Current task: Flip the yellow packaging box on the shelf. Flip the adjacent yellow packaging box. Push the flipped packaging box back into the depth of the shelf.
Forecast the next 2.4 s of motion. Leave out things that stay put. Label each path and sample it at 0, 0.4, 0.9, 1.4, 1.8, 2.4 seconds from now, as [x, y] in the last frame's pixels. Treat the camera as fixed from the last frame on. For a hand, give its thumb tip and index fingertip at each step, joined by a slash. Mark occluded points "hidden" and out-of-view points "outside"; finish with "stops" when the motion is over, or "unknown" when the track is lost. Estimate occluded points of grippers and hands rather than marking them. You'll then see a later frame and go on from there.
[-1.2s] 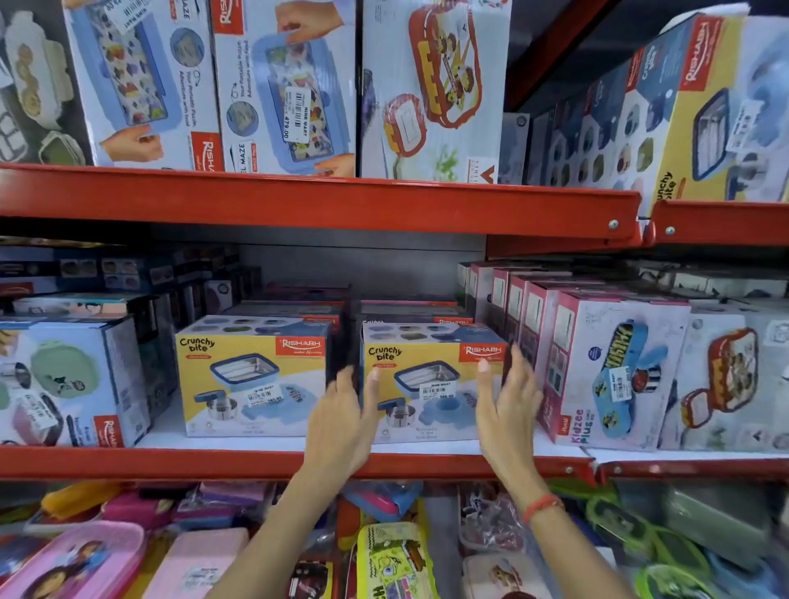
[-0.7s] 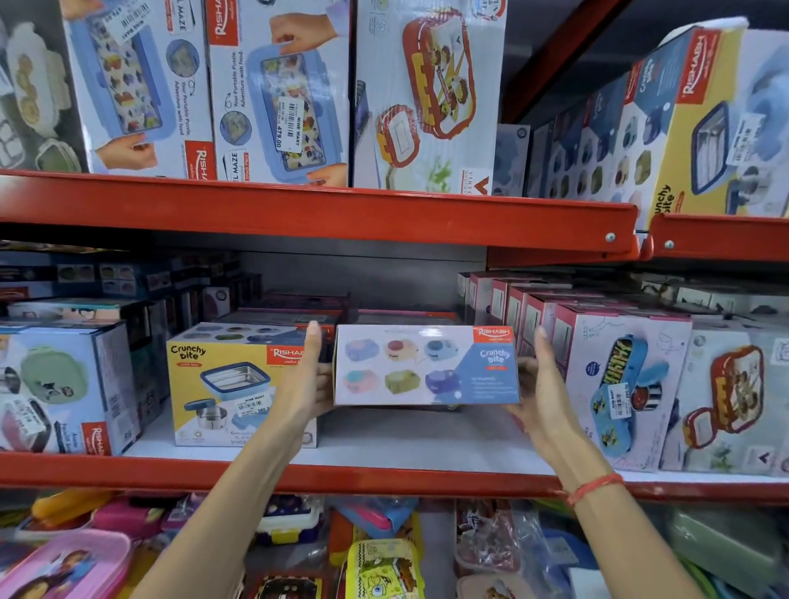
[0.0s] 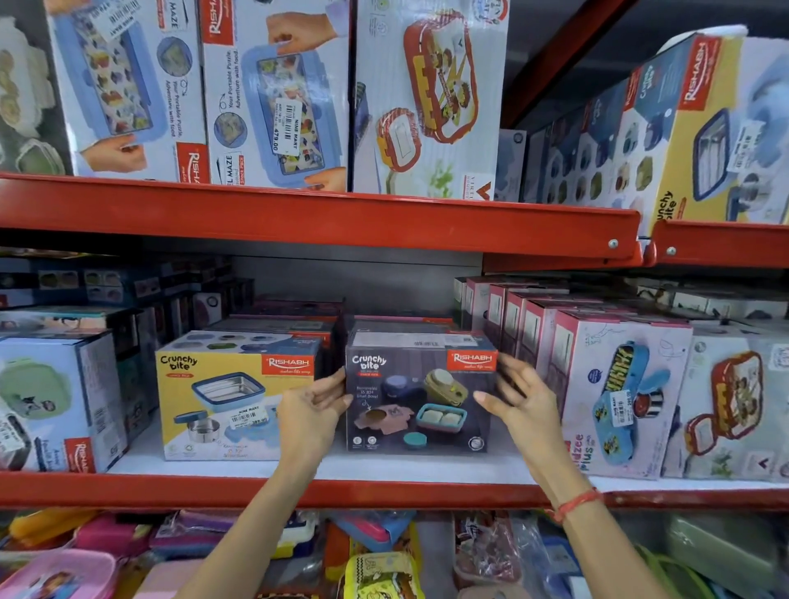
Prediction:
Crunchy Bite lunchbox carton: [419, 394] [417, 398] [400, 398] stops
Crunchy Bite lunchbox carton: [237, 398] [237, 398] [237, 398] [219, 375] [234, 387] [240, 404]
left hand: [346, 404]/[341, 375] [348, 402]/[341, 367] [167, 370]/[149, 356] [60, 337]/[132, 388] [159, 384]/[162, 354] [168, 418]/[162, 392]
right hand: [478, 406]/[492, 361] [474, 399]/[495, 365] [305, 370]/[322, 367] [337, 333]/[304, 374] [303, 371]/[318, 331] [297, 405]/[324, 375]

